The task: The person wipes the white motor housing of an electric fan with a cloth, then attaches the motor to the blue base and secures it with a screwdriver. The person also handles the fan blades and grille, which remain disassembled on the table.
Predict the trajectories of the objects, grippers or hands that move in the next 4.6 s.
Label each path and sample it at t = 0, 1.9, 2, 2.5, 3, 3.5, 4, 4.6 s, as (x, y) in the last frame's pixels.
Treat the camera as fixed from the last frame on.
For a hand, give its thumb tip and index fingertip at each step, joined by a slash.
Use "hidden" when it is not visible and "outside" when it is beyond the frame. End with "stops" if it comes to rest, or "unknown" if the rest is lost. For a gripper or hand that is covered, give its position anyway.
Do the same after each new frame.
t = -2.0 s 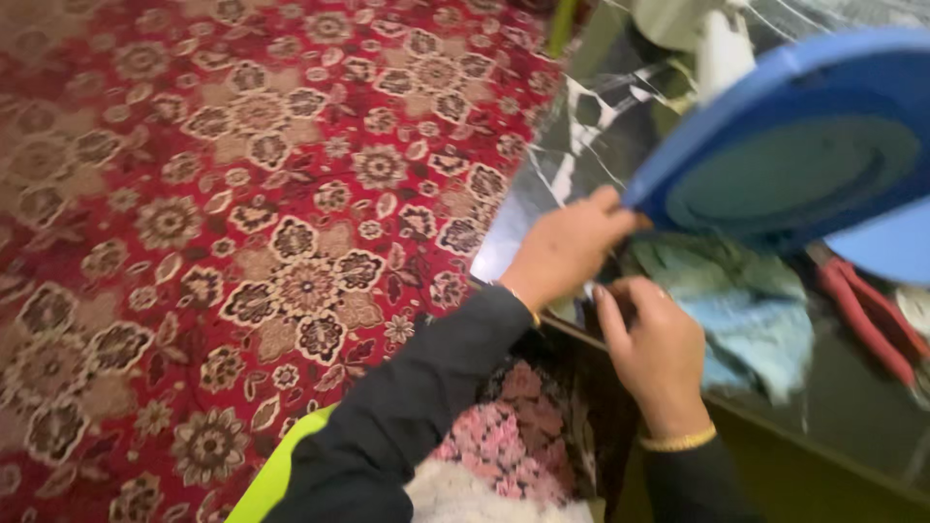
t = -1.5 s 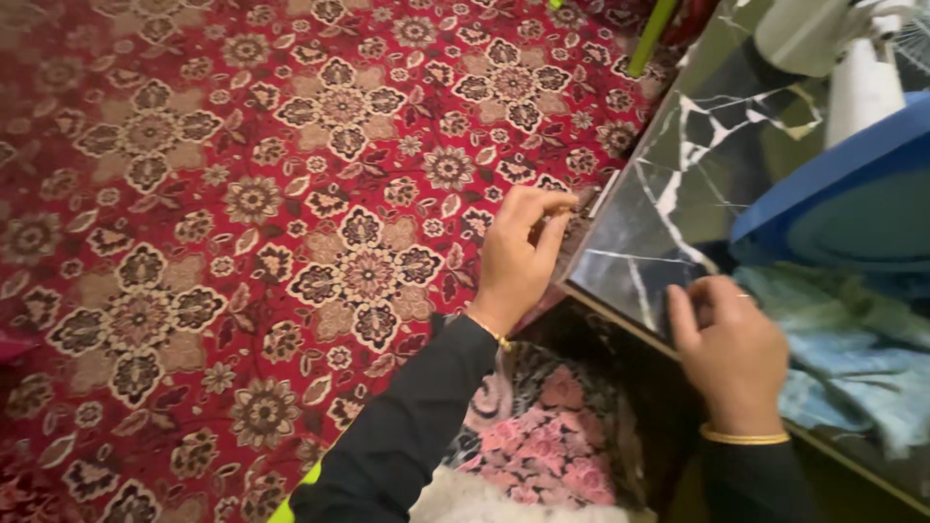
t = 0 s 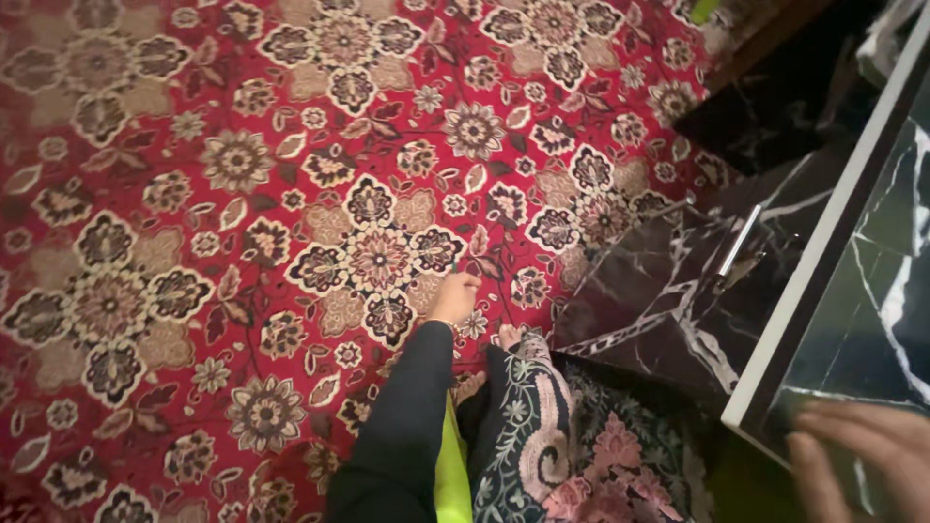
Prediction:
green-handled screwdriver: hidden (505, 268) (511, 247) (809, 245) outside outside outside outside
left hand: (474, 286)/(477, 282) (502, 263)/(495, 253) (516, 235)/(511, 229) (808, 251)/(823, 249) outside (927, 303)/(928, 272) outside outside

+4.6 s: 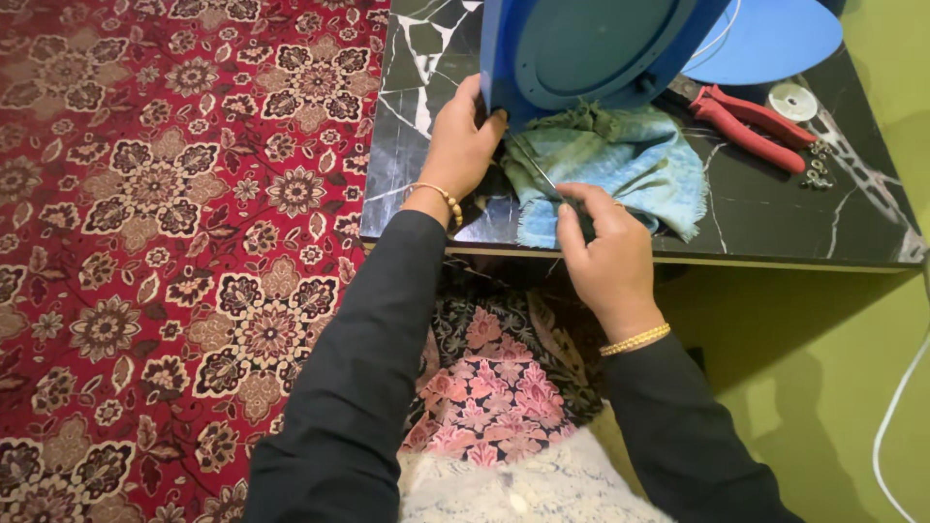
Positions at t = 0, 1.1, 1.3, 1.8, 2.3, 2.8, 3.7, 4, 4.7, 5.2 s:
green-handled screwdriver: (557, 192) (554, 188) (555, 187) (560, 182) (558, 171) (567, 172) (564, 178) (575, 179) (562, 178) (547, 181)
right hand: (563, 211)/(566, 191) (554, 202)/(573, 196) (551, 201)/(570, 189) (560, 201)/(576, 186) (557, 191)/(582, 190) (572, 176)/(593, 177) (560, 193)/(589, 190) (575, 164)/(595, 178) (560, 187)/(575, 186) (555, 203)/(571, 197)

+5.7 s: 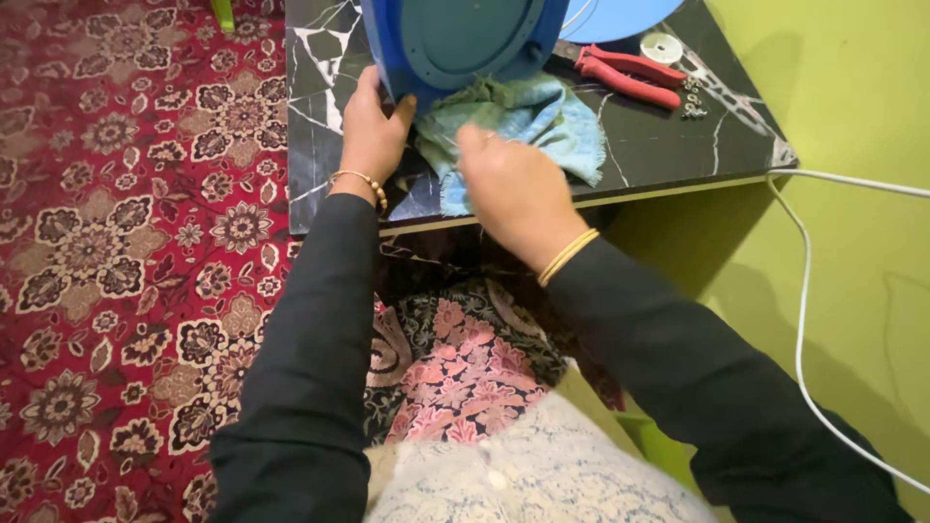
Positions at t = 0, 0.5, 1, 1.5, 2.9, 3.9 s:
left hand: (412, 97)/(396, 72) (413, 99)/(396, 76) (403, 91)/(395, 73) (396, 100)/(395, 83) (403, 96)/(399, 94) (395, 89)/(397, 82)
right hand: (470, 164)/(475, 148) (459, 169)/(467, 153) (476, 158)/(489, 146) (461, 166)/(484, 167) (455, 168)/(468, 159) (472, 165)/(471, 154)

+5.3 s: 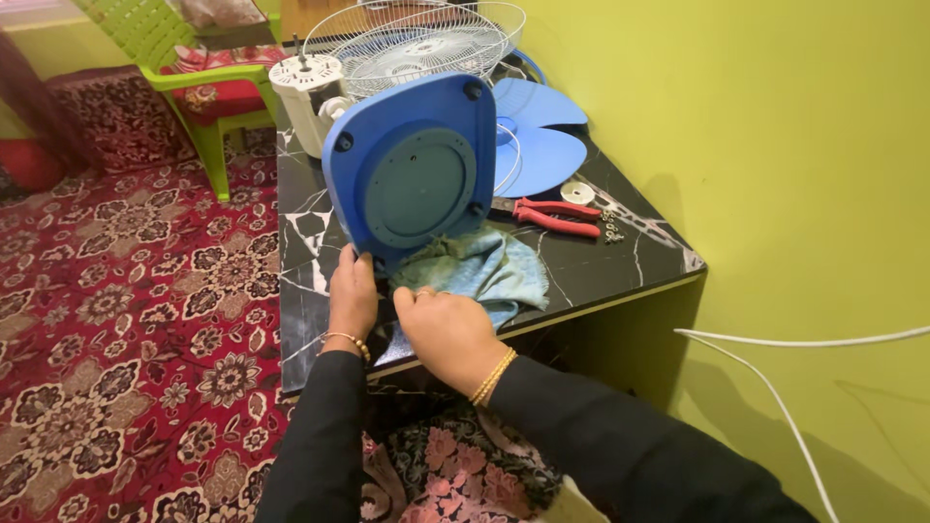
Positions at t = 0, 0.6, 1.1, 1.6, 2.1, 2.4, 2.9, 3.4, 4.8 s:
green-handled screwdriver: (394, 293) (424, 300) (490, 287) (595, 239) (625, 230) stops
light blue cloth: (477, 273) (477, 273) (477, 273) (480, 290) (427, 302) (377, 333) (257, 259) (324, 279) (305, 286)
left hand: (363, 253)/(365, 245) (368, 257)/(365, 246) (354, 259)/(334, 236) (500, 284)/(493, 246) (445, 302)/(463, 288) (390, 325)/(405, 324) (238, 269)/(221, 246) (319, 240)/(311, 215) (551, 284)/(554, 278)
right hand: (417, 313)/(417, 306) (434, 314)/(442, 305) (490, 298)/(501, 285) (576, 235)/(585, 243) (614, 240)/(616, 228) stops

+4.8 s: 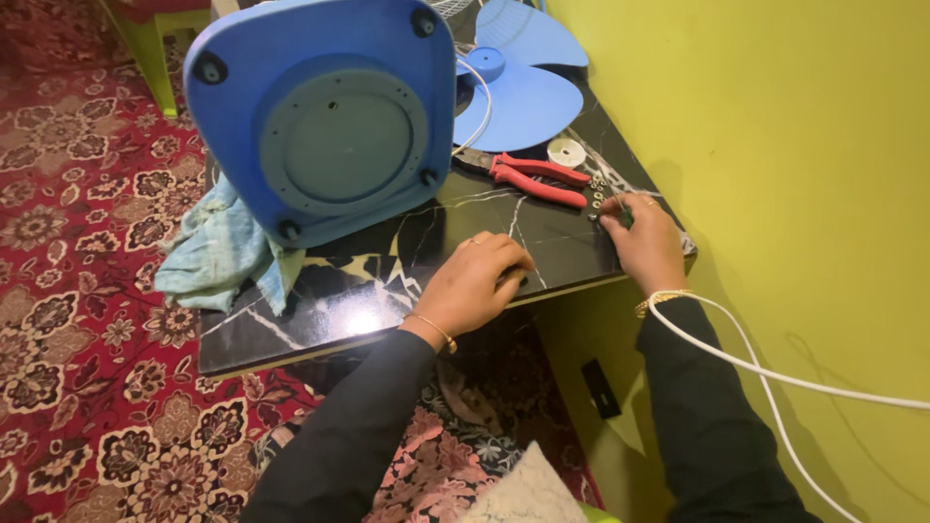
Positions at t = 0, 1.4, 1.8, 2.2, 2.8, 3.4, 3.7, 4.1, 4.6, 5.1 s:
green-handled screwdriver: (620, 209) (493, 199) (493, 197) (483, 189) (463, 176) stops
left hand: (520, 277)/(525, 269) (465, 219)/(470, 216) (464, 220)/(468, 216) (453, 215)/(453, 204) (430, 193)/(423, 183) (428, 191)/(423, 187) (426, 192)/(423, 184) (424, 196)/(425, 182) (428, 192)/(431, 185) (429, 190)/(430, 186)
right hand: (603, 220)/(607, 209) (474, 226)/(473, 220) (474, 233)/(473, 222) (464, 222)/(466, 214) (441, 195)/(444, 182) (437, 194)/(441, 182) (436, 192)/(442, 181) (438, 192)/(444, 184) (441, 193)/(449, 184) (442, 193)/(452, 186)

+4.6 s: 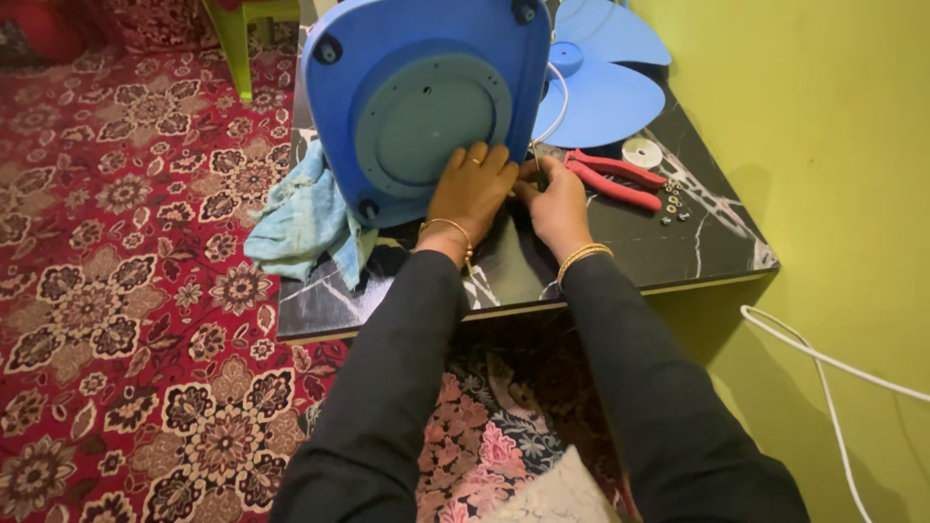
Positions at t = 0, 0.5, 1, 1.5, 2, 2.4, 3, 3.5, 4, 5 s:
green-handled screwdriver: (539, 169) (539, 169) (537, 170) (537, 170) (536, 169) (535, 169) (535, 171) (534, 171) (532, 173) (567, 228)
right hand: (513, 184)/(522, 176) (514, 184)/(524, 178) (512, 182)/(522, 178) (517, 179)/(520, 178) (516, 179)/(518, 177) (516, 177)/(518, 177) (514, 176)/(517, 177) (513, 176)/(517, 178) (512, 177)/(516, 179) (567, 240)/(573, 223)

